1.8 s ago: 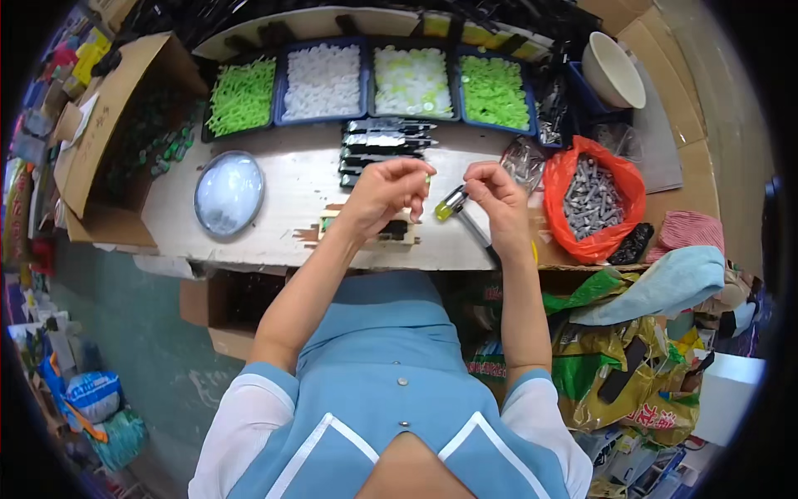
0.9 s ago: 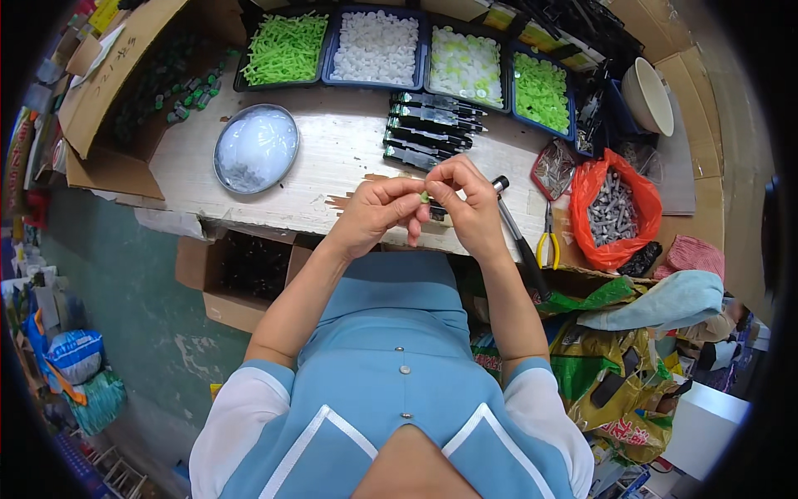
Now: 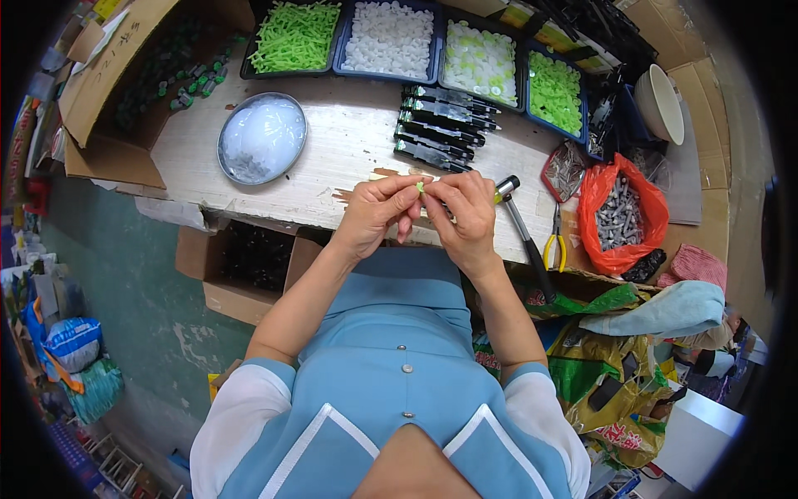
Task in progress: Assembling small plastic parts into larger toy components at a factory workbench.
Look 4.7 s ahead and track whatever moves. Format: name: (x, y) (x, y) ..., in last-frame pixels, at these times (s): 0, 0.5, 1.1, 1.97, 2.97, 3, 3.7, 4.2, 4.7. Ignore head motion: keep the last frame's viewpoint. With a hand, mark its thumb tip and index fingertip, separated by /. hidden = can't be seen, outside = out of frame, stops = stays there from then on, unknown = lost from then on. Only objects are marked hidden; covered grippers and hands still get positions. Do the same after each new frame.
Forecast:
thin green plastic stick: hidden hidden hidden hidden (242, 103) (238, 113) (241, 157) (244, 157) (361, 182)
grey plastic part: hidden hidden hidden hidden (628, 204) (629, 205) (595, 185) (482, 180) (388, 193)
left hand: (412, 191)/(427, 180) (404, 201)/(405, 194) (408, 202)/(410, 193) (392, 167)/(393, 158) (246, 101)/(245, 94) (243, 113)/(241, 106) (235, 161)/(237, 157) (244, 160)/(243, 150) (349, 190)/(348, 179)
right hand: (427, 198)/(432, 189) (426, 201)/(428, 196) (443, 197)/(445, 191) (606, 197)/(615, 185) (626, 204)/(629, 202) (628, 203)/(630, 203) (593, 189)/(598, 183) (484, 191)/(486, 179) (396, 205)/(399, 190)

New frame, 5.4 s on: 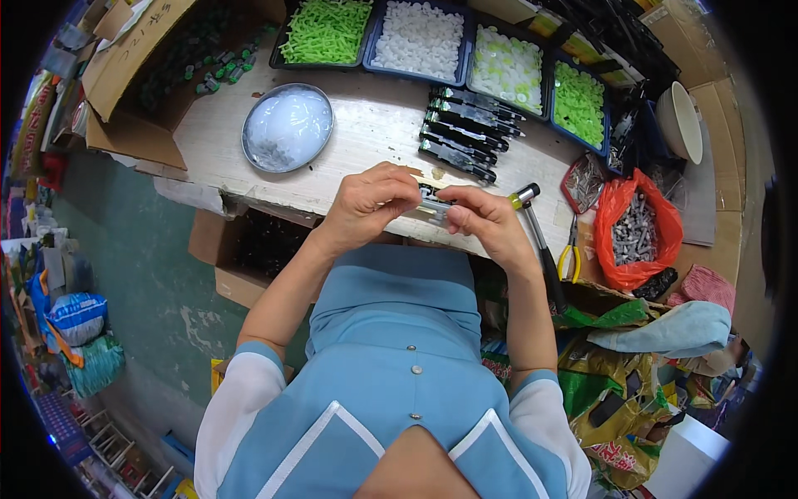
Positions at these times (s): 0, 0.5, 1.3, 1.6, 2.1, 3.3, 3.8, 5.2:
thin green plastic stick: (424, 210) (449, 196) stops
grey plastic part: (440, 210) (476, 209) (470, 209) stops
left hand: (412, 208)/(417, 202) (433, 206)/(437, 188) (432, 205)/(435, 193) (434, 205)/(435, 196) (433, 205)/(432, 196) (435, 203)/(437, 199) (423, 207)/(425, 201) (407, 196)/(406, 187)
right hand: (448, 210)/(439, 202) (488, 210)/(483, 210) (476, 205)/(473, 207) (476, 205)/(480, 210) (476, 207)/(482, 211) (476, 208)/(482, 210) (597, 137)/(595, 137) (602, 97)/(606, 107)

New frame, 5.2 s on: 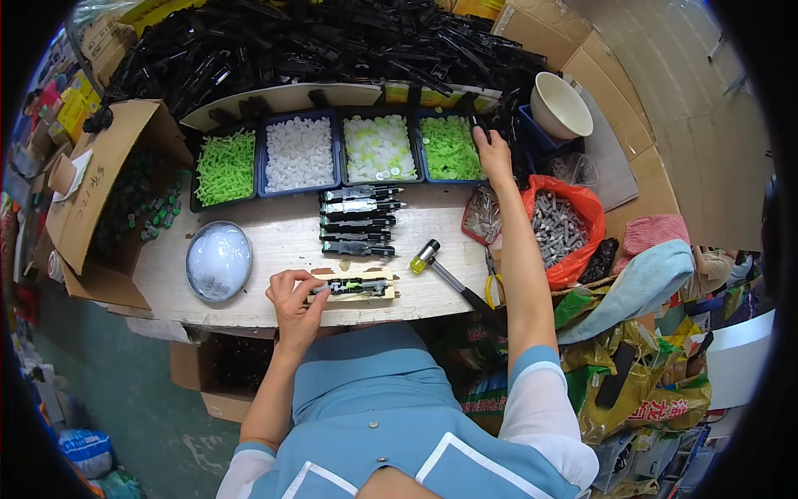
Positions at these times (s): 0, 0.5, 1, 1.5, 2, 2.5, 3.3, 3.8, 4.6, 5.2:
small mallet with yellow tip: (459, 287) (459, 287) (459, 287) (459, 287) (459, 287) (459, 287) (427, 304) (423, 302) (396, 304) (382, 276)
black plastic cover: hidden (417, 225) (393, 309) (372, 274) (337, 282) (345, 284) (359, 283) (361, 281) (341, 281) (345, 282)
left hand: (326, 293)/(321, 285) (332, 298)/(326, 277) (370, 327)/(375, 316) (345, 315)/(343, 295) (322, 296)/(309, 263) (323, 296)/(331, 266) (318, 297)/(356, 283) (321, 296)/(355, 284) (322, 288)/(340, 250) (358, 318)/(364, 298)
right hand: (474, 130)/(485, 136) (422, 221)/(421, 215) (411, 298)/(406, 274) (379, 287)/(370, 258) (346, 292)/(330, 272) (370, 282)/(363, 261) (411, 293)/(407, 278) (398, 295)/(397, 281) (369, 293)/(374, 287) (355, 257)/(358, 254)

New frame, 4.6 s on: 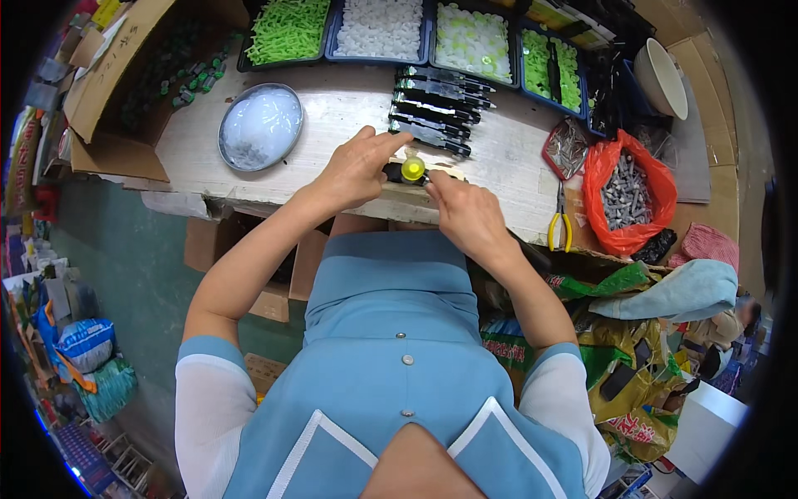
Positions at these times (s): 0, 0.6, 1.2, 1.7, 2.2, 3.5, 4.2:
small mallet with yellow tip: (464, 212) (461, 175) (521, 198) (528, 212) stops
black toy body with green end: (401, 176) (401, 176) (421, 181) (446, 110) hidden hidden hidden
black plastic cover: (401, 172) (408, 174) (424, 178) (447, 112) hidden hidden hidden
black plastic chassis shell: hidden hidden hidden hidden hidden (503, 122) (395, 184)
left hand: (378, 176)/(411, 137) (412, 218)/(426, 196) (397, 183)/(412, 166) (433, 136)/(433, 132) (263, 126)/(261, 120) (178, 128)/(177, 122) (203, 103)/(195, 89)
right hand: (435, 192)/(441, 187) (432, 145)/(434, 144) (510, 173)/(511, 166) (522, 101)/(521, 92) outside (473, 96)/(468, 85) (385, 182)/(375, 182)

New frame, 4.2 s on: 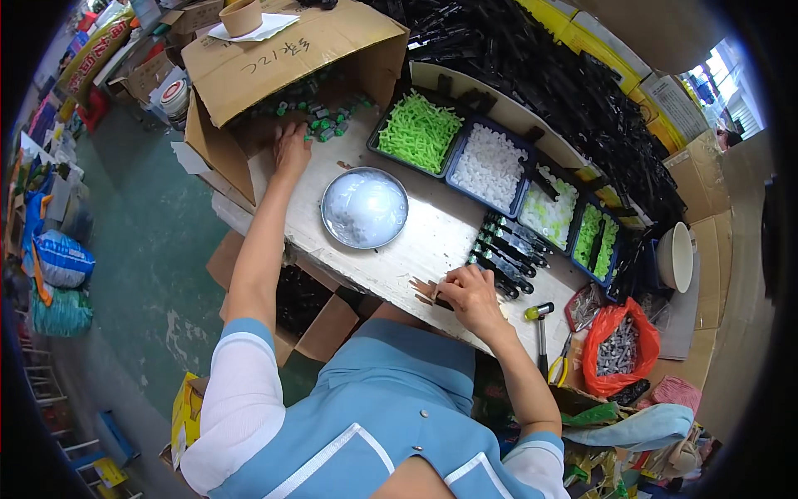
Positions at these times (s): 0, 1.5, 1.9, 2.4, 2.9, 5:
black plastic chassis shell: (449, 297) (470, 300) (469, 300) (477, 304) stops
left hand: (306, 143)/(305, 125) (454, 293)/(452, 285) (455, 284)/(450, 281) (480, 205)/(475, 194) (473, 165)/(474, 154) (476, 301)/(484, 293)
right hand: (448, 296)/(441, 293) (473, 299)/(476, 292) (469, 299)/(473, 293) (570, 301)/(571, 297) (581, 308)/(581, 304) (484, 303)/(487, 297)

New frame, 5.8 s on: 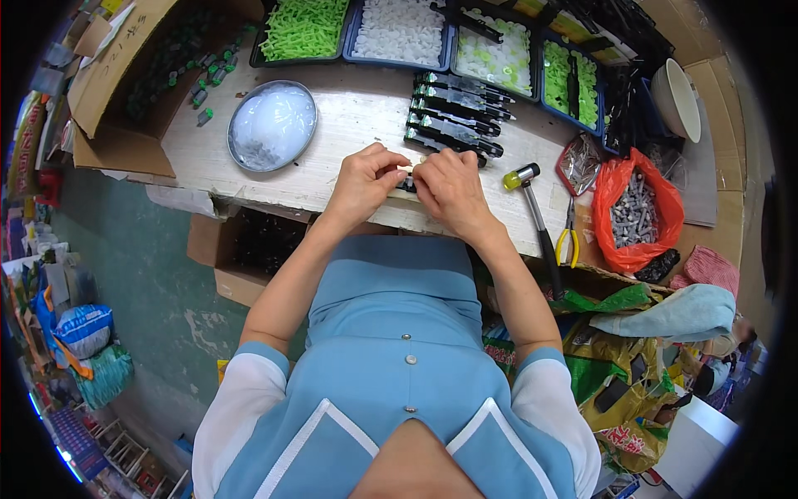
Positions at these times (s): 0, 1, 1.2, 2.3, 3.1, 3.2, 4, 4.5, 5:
flat white plastic gear: hidden hidden hidden hidden (447, 193) (446, 192) (425, 183) hidden hidden
left hand: (404, 174)/(410, 163) (405, 184)/(406, 171) (404, 183)/(405, 170) (491, 60)/(490, 58) (442, 195)/(451, 186) (441, 195)/(450, 185) (413, 175)/(417, 161) (416, 192)/(421, 175) (528, 124)/(525, 118)
right hand: (420, 181)/(422, 177) (422, 186)/(424, 182) (422, 186)/(421, 180) (522, 175)/(525, 170) (462, 174)/(463, 170) (459, 174)/(460, 171) (442, 192)/(443, 187) (453, 189)/(452, 184) (572, 180)/(571, 176)

